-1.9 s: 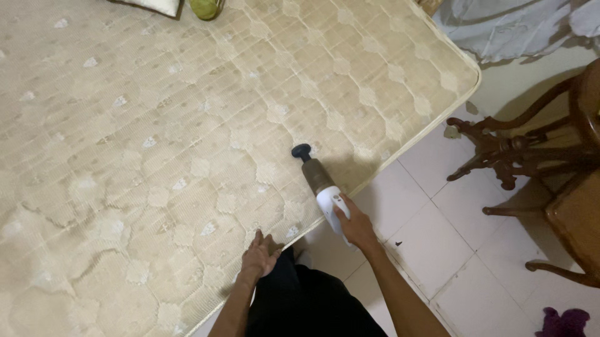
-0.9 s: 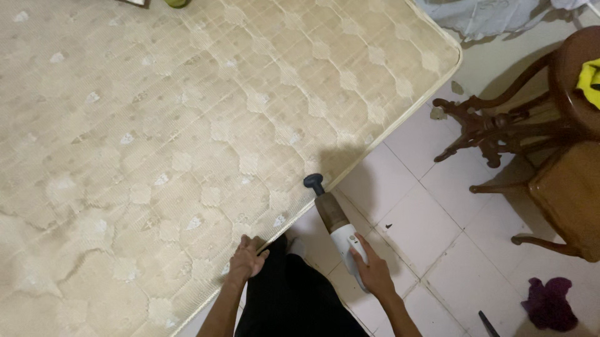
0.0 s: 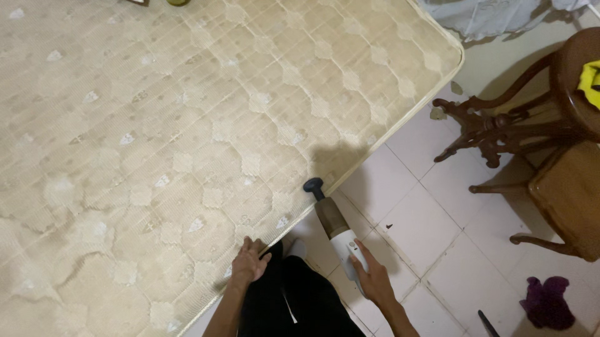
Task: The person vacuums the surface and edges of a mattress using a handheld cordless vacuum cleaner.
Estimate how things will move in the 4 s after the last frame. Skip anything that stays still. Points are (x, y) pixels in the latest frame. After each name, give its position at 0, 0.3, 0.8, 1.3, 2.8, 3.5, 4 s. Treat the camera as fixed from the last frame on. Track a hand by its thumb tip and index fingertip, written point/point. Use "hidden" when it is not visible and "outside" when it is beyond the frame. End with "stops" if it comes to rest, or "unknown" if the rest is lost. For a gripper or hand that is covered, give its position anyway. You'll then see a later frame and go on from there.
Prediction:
white handheld cordless vacuum cleaner: (341, 236) (328, 219) (303, 189) (305, 195) (341, 249) (314, 221) (295, 199)
right hand: (353, 256)/(357, 239) (339, 239)/(344, 221) (312, 207)/(317, 192) (315, 212)/(321, 197) (352, 270)/(356, 252) (324, 241)/(329, 223) (305, 217)/(310, 200)

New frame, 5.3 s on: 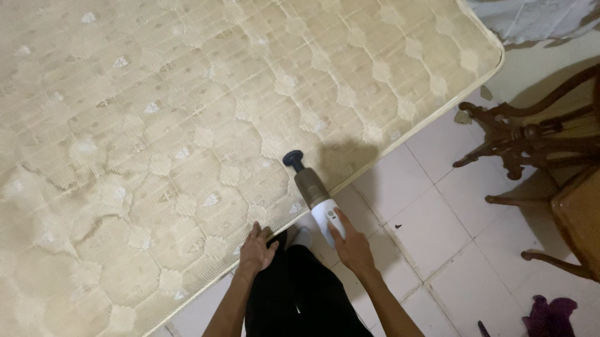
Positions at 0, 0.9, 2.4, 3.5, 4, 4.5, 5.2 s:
white handheld cordless vacuum cleaner: (322, 204) (347, 244) (310, 201) (310, 204) (327, 232) (340, 256) (330, 240)
left hand: (277, 244)/(267, 228) (277, 245)/(267, 229) (276, 245)/(267, 230) (267, 251)/(258, 238) (262, 261)/(254, 245) (261, 257)/(251, 241) (257, 240)/(239, 227)
right hand: (330, 226)/(336, 209) (357, 267)/(362, 249) (319, 221)/(324, 203) (318, 223)/(324, 205) (339, 255)/(343, 236) (351, 279)/(355, 259) (341, 264)/(345, 244)

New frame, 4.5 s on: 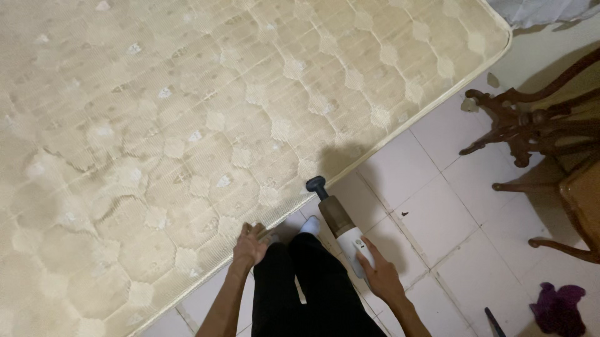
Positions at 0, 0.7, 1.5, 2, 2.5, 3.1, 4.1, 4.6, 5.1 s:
white handheld cordless vacuum cleaner: (348, 233) (338, 218) (302, 179) (300, 178) (311, 199) (331, 229) (331, 236) (315, 219) (283, 183)
left hand: (270, 237)/(261, 222) (267, 220)/(249, 208) (268, 224)/(250, 209) (264, 224)/(251, 211) (266, 223)/(252, 210) (264, 228)/(251, 216) (247, 245)/(234, 231) (250, 240)/(237, 229) (250, 244)/(247, 233)
right hand: (359, 254)/(363, 236) (349, 239)/(353, 222) (311, 195)/(317, 179) (310, 196)/(315, 179) (321, 218)/(328, 202) (340, 251)/(346, 233) (341, 258)/(346, 239) (327, 241)/(332, 222) (292, 198)/(299, 182)

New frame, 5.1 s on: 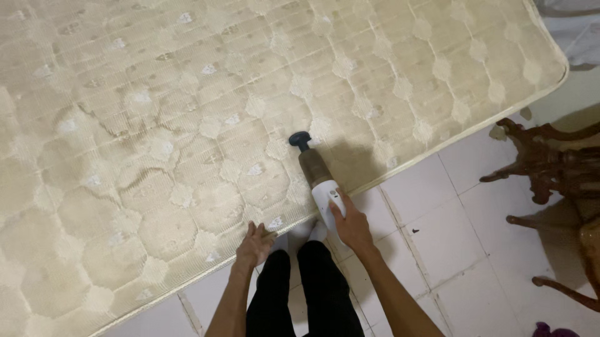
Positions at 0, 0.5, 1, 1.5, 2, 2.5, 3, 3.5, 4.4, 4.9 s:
white handheld cordless vacuum cleaner: (323, 185) (309, 157) (310, 167) (319, 202) (333, 234) (347, 263) (339, 250) (313, 214) (291, 179) (301, 207)
left hand: (273, 239)/(270, 226) (270, 237)/(268, 225) (271, 236)/(264, 223) (271, 237)/(261, 221) (271, 236)/(263, 221) (271, 240)/(260, 219) (270, 241)/(260, 219) (271, 239)/(274, 229) (268, 238)/(269, 228) (261, 239)/(269, 233)
right hand: (331, 203)/(338, 188) (317, 172)/(325, 160) (317, 185)/(327, 171) (328, 222)/(336, 206) (342, 257)/(350, 240) (357, 288)/(363, 268) (348, 273)/(355, 256) (322, 237)/(329, 219) (297, 198)/(307, 182) (308, 230)/(316, 212)

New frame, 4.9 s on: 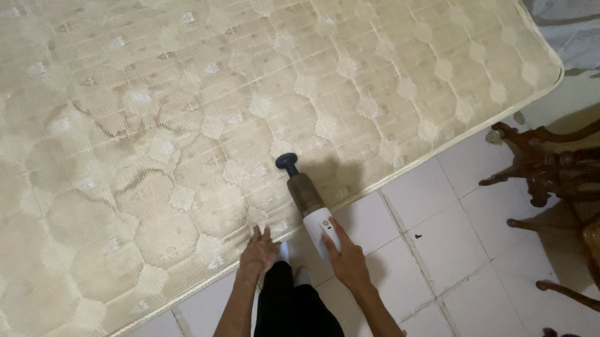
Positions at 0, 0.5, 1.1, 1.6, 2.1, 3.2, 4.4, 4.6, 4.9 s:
white handheld cordless vacuum cleaner: (316, 213) (328, 241) (342, 272) (331, 260) (322, 249) (276, 190) (275, 216) (276, 218) (285, 228)
left hand: (273, 249)/(280, 243) (273, 251)/(276, 243) (274, 255)/(262, 230) (273, 259)/(259, 229) (278, 266)/(259, 234) (284, 229)/(268, 212) (282, 252)/(265, 232) (286, 255)/(269, 234) (300, 264)/(279, 243)
right hand: (325, 237)/(331, 218) (339, 267)/(346, 246) (352, 292)/(357, 273) unknown

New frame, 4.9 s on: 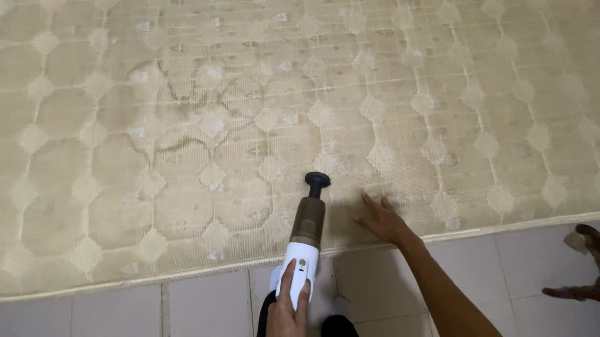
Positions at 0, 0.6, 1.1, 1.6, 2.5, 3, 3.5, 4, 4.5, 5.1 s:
white handheld cordless vacuum cleaner: (303, 245) (311, 281) (315, 302) (318, 317) (317, 238) (311, 211) (307, 250) (305, 273) (312, 283) (327, 304)
left hand: (304, 287)/(291, 258) (316, 325)/(300, 296) outside/(305, 320) outside/(309, 336) (326, 271)/(308, 252) (319, 239)/(301, 222) (312, 285)/(297, 267) (311, 314)/(294, 290) (325, 325)/(305, 302) outside/(322, 324)
right hand: (355, 220)/(366, 194) (359, 228)/(368, 199) (360, 235)/(367, 200) (359, 236)/(366, 200) (358, 237)/(366, 202) (359, 237)/(366, 203) (360, 236)/(368, 204) (360, 235)/(366, 203) (362, 235)/(366, 199) (357, 231)/(360, 195)

